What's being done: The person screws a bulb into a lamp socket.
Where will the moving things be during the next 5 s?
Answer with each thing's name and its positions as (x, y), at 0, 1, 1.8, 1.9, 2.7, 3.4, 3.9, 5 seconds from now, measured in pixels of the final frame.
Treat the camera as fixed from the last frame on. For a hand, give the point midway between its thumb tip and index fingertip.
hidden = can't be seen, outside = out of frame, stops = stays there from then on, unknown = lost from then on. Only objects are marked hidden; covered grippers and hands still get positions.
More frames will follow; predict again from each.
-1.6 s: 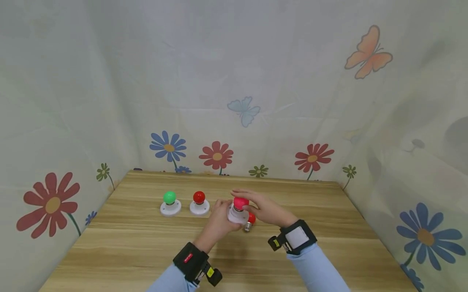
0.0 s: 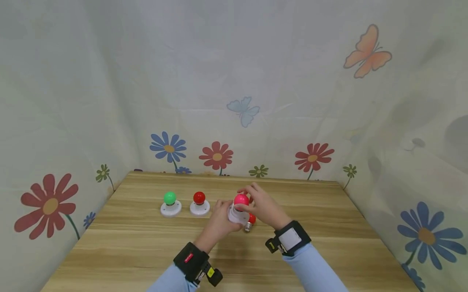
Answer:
pink light bulb: (241, 201) (241, 201) (241, 201) (241, 201) (241, 202) (241, 202) (241, 201) (212, 198)
white round lamp socket: (238, 215) (238, 215) (238, 215) (238, 215) (238, 215) (237, 216) (236, 215) (213, 210)
left hand: (243, 211) (243, 211) (243, 211) (243, 211) (243, 212) (244, 212) (242, 211) (217, 204)
right hand: (240, 198) (239, 200) (239, 200) (239, 200) (240, 201) (240, 201) (243, 196) (268, 218)

